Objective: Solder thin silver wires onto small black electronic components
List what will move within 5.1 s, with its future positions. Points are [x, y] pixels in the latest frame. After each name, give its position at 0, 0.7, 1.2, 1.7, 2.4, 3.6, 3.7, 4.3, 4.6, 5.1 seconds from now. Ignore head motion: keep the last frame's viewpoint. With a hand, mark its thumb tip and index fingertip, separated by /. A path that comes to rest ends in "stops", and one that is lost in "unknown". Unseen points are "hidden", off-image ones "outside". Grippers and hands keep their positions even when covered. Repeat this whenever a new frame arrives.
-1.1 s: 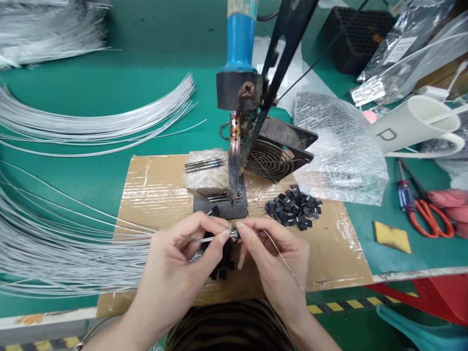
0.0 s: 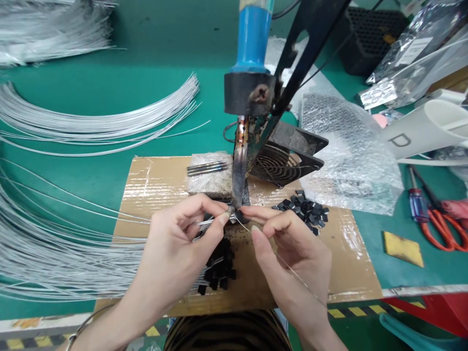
right hand: [254, 229]/[262, 245] [255, 225]/[264, 242] [254, 225]/[264, 241] [253, 226]/[261, 242] [251, 230]/[259, 243] [250, 227]/[256, 241] stops

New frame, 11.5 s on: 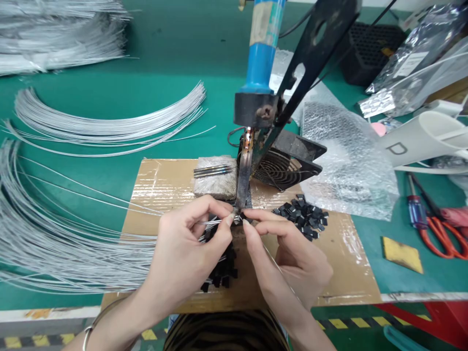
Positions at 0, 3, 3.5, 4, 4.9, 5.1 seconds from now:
thin solder wire: [271, 259] hidden hidden [271, 294] [273, 284] hidden
pair of thin silver wires: [107, 199] [74, 218] [94, 207] [94, 209] [92, 208] hidden
small black electronic component: [242, 218] [217, 224] [226, 254] [226, 254] [227, 251] hidden
left hand: [231, 218]/[233, 225] [192, 232]/[190, 241] [207, 244]/[199, 264] [207, 249]/[201, 263] [203, 247]/[201, 255] [187, 235]/[191, 234]

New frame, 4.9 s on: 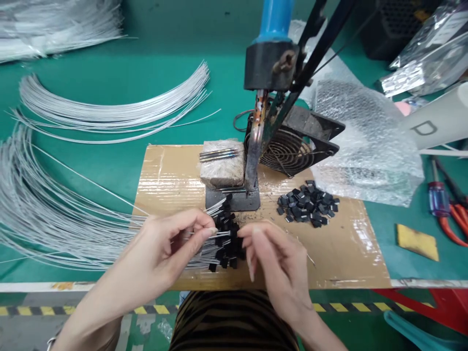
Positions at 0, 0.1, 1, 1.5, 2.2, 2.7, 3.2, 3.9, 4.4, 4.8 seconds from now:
thin solder wire: [281, 265] hidden hidden hidden hidden [309, 281] [294, 272] [283, 267] [291, 277] [290, 273]
pair of thin silver wires: hidden hidden hidden [74, 133] [20, 138] [94, 185] [99, 191] [112, 195] [116, 194] [118, 197]
left hand: [210, 229]/[208, 238] [193, 218]/[198, 217] [174, 118]/[168, 107] [152, 104]/[152, 106] [144, 135]/[144, 143] [184, 237]/[175, 254] [185, 231]/[175, 252] [234, 242]/[226, 258] [236, 252]/[229, 272] [232, 260]/[221, 281]
right hand: [259, 229]/[242, 242] [317, 226]/[271, 229] [364, 232]/[324, 233] [358, 231]/[322, 231] [351, 235]/[320, 235] [270, 248]/[257, 263] [246, 246]/[251, 263] [247, 251]/[238, 248] [249, 262]/[241, 267] [283, 246]/[276, 252]

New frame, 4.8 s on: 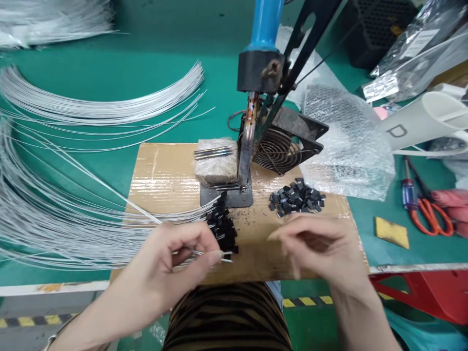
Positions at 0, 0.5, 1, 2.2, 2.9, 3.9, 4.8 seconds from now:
thin solder wire: [280, 262] [279, 257] [258, 252] [280, 259] [279, 259] [278, 257] [278, 251]
left hand: [226, 252]/[216, 272] [224, 243]/[213, 263] [227, 247]/[212, 266] [217, 243]/[218, 257] [220, 246]/[215, 262] [217, 237]/[217, 252] [219, 241]/[221, 254]
right hand: [273, 237]/[268, 243] [236, 247]/[226, 251] [247, 259]/[228, 248] [239, 242]/[235, 252] [233, 249]/[225, 258] [237, 239]/[224, 236] [235, 238]/[232, 246]

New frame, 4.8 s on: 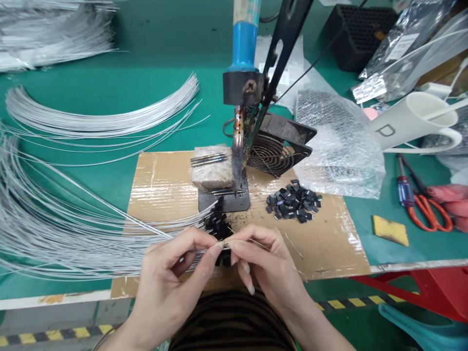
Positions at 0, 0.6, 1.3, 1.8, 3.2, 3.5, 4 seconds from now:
left hand: [217, 246]/[219, 259] [217, 243]/[218, 253] [216, 247]/[219, 251] [215, 244]/[218, 250] [220, 241]/[221, 247] [219, 243]/[222, 246] [222, 246]/[225, 253]

